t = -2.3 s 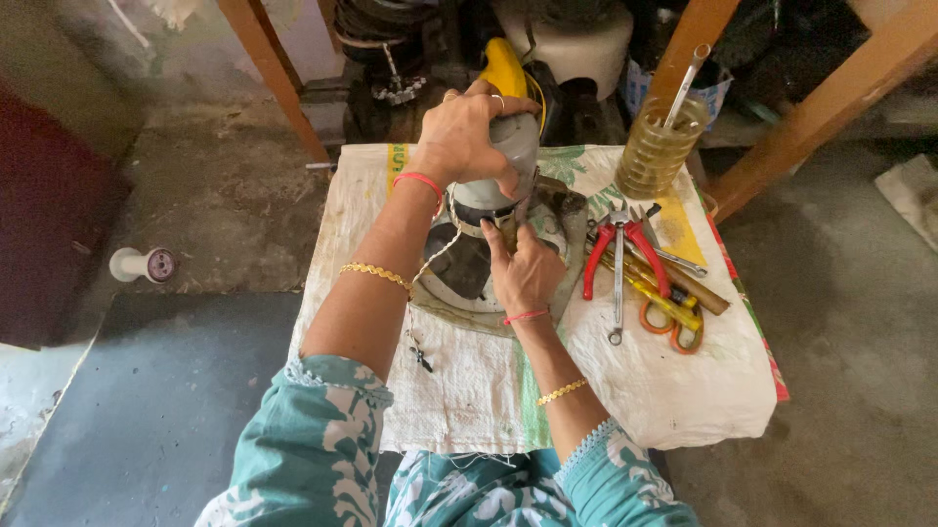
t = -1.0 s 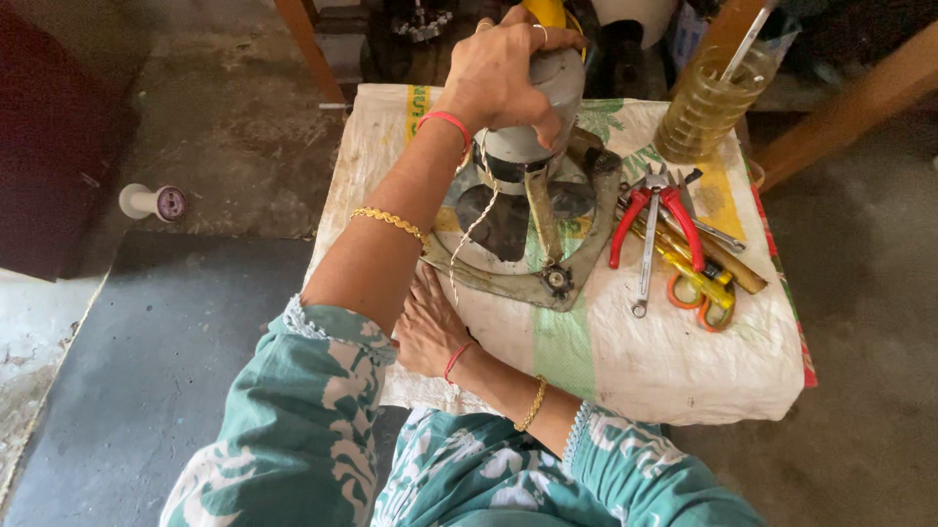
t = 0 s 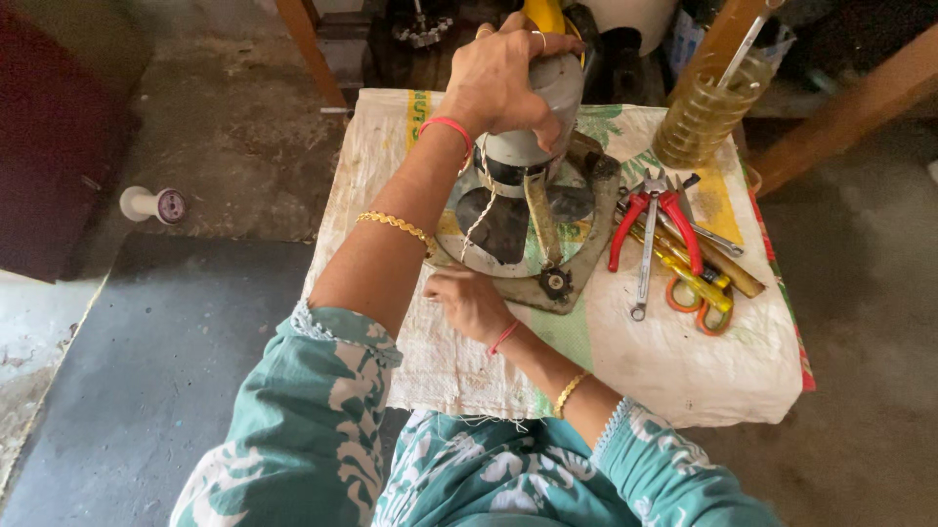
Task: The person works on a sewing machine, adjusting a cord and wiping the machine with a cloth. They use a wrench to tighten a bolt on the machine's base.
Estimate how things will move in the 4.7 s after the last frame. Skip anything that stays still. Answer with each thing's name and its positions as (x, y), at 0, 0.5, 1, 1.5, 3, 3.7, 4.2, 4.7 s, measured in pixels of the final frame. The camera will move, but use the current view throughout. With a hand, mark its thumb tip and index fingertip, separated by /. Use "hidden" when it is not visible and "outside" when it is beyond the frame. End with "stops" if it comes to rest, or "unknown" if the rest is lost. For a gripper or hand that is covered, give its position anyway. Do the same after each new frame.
small metal bolt: hidden hidden hidden (436, 273) hidden hidden (421, 287) (434, 285)
left hand: (540, 138)/(577, 46) (539, 138)/(574, 49) (538, 134)/(571, 41) (543, 135)/(572, 49) (543, 135)/(573, 47) (466, 136)/(428, 96) (410, 292)/(417, 274) (428, 290)/(424, 280)
right hand: (440, 293)/(434, 295) (438, 271)/(436, 268) (435, 265)/(428, 259) (459, 301)/(448, 302) (433, 286)/(425, 277) (431, 289)/(428, 286) (430, 300)/(430, 288) (449, 278)/(441, 268)

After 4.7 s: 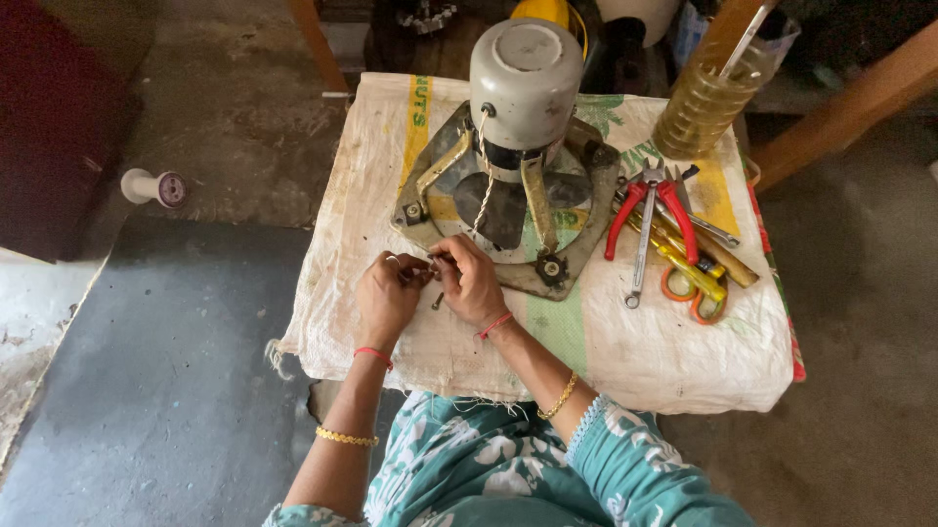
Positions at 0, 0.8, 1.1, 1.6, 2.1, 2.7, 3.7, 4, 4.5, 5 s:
small metal bolt: (429, 268) (429, 261) (430, 259) (425, 254) (425, 250) (427, 241) (534, 153) stops
left hand: (424, 273)/(420, 264) (422, 248)/(426, 251) (425, 248)/(430, 249) (425, 248)/(429, 247) (423, 245)/(433, 247) (398, 230)/(415, 242) (427, 235)/(428, 241) (494, 201)/(486, 168) (505, 156)/(499, 110) (554, 113)/(580, 10)
right hand: (445, 260)/(437, 250) (440, 259)/(442, 253) (445, 256)/(444, 249) (436, 255)/(441, 244) (432, 252)/(436, 238) (438, 249)/(439, 245) (537, 159)/(542, 160) stops

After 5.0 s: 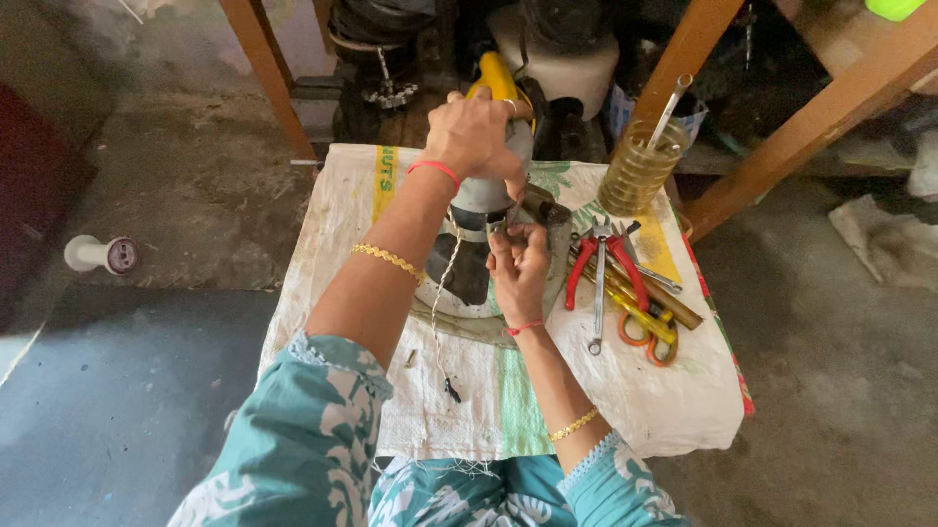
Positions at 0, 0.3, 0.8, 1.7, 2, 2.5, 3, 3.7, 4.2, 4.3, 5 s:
right hand: (496, 236)/(508, 236) (502, 233)/(511, 240) (498, 236)/(503, 245) (493, 233)/(500, 237) (496, 233)/(510, 224) (503, 235)/(505, 234) (500, 236)/(502, 238) (492, 241)/(498, 242) (499, 240)/(499, 255) (497, 238)/(499, 255) (492, 241)/(489, 254)

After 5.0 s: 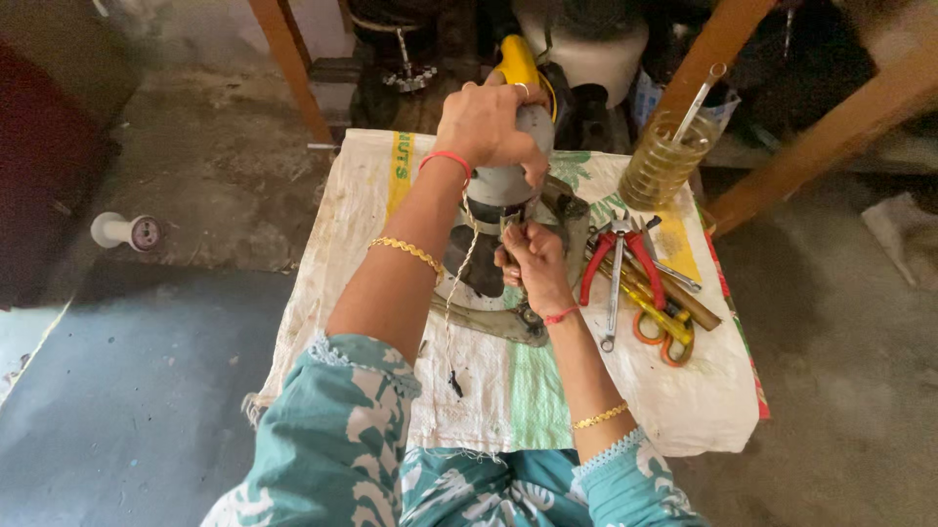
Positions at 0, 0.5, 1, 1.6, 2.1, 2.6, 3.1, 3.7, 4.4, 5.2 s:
dark blue-grey cloth: hidden (454, 341) (451, 338) (318, 310) (306, 237) (326, 271) (326, 271) (326, 271) (321, 290) (324, 320)
left hand: (531, 178)/(542, 104) (534, 177)/(546, 102) (539, 176)/(553, 103) (537, 179)/(552, 109) (530, 178)/(543, 107) (532, 181)/(546, 111) (536, 176)/(557, 96) (423, 170)/(381, 140) (406, 259)/(400, 257) (388, 330)/(352, 307)
right hand: (509, 229)/(506, 243) (512, 230)/(516, 248) (462, 349)/(495, 281) (351, 328)/(356, 294) (338, 127)/(322, 93) (315, 251)/(333, 220) (519, 225)/(530, 221) (519, 224)/(528, 226) (488, 233)/(504, 210) (436, 281)/(451, 260)

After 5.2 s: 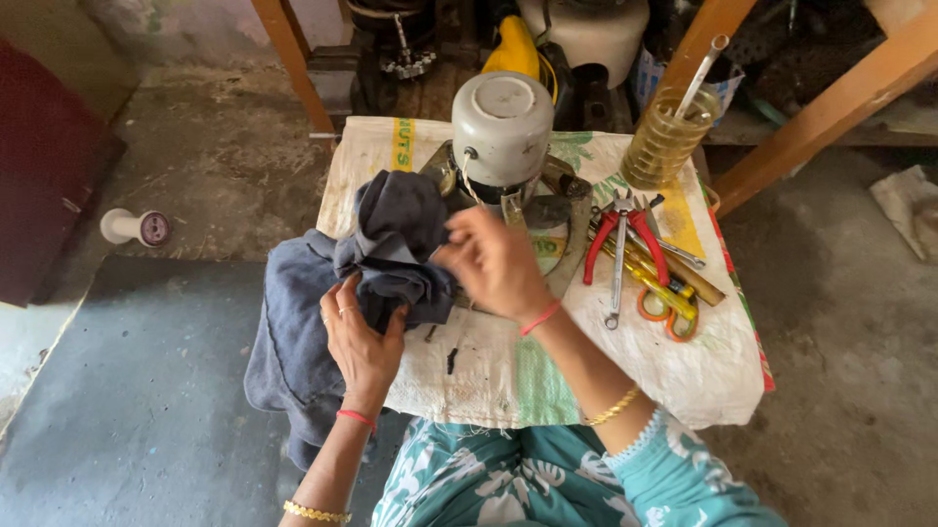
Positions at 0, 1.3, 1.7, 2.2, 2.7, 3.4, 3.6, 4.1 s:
dark blue-grey cloth: (334, 285) (334, 310) (308, 243) (380, 309) (386, 324) (394, 316) (371, 274) (382, 288)
left hand: (397, 305)/(362, 281) (242, 287)/(234, 272) (131, 180)/(114, 147) (374, 401)/(403, 371) (385, 328)/(368, 296) (400, 281)/(407, 265) (338, 156)/(331, 148) (358, 210)/(321, 196)
right hand: (442, 256)/(457, 235) (396, 250)/(409, 220) (450, 126)/(469, 105) (512, 260)/(493, 266) (416, 311)/(401, 272) (480, 238)/(489, 232) (487, 224)/(492, 219) (479, 292)/(465, 278)

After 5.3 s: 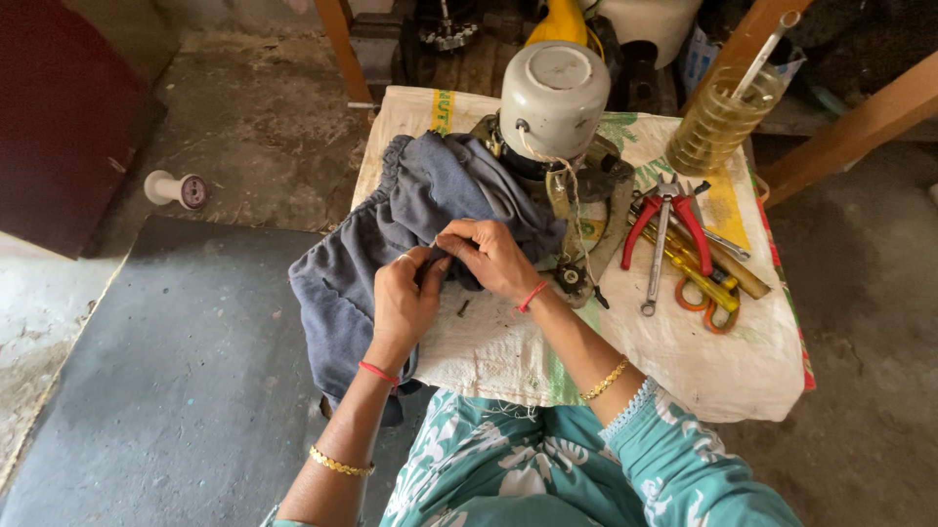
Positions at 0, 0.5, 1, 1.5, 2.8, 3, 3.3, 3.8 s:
dark blue-grey cloth: (396, 242) (391, 241) (382, 243) (405, 252) (393, 259) (397, 254) (400, 254) (395, 322)
left hand: (444, 260)/(435, 261) (436, 251)/(428, 253) (423, 257)/(417, 269) (334, 238)/(345, 253) (398, 188)/(372, 181) (364, 179)/(347, 172) (336, 166)/(318, 162) (82, 162)/(75, 171)
right hand: (437, 243)/(436, 243) (421, 231)/(431, 241) (403, 231)/(434, 248) (477, 226)/(466, 212) (434, 265)/(431, 261) (418, 275)/(418, 278) (443, 291)/(444, 300) (579, 280)/(567, 287)

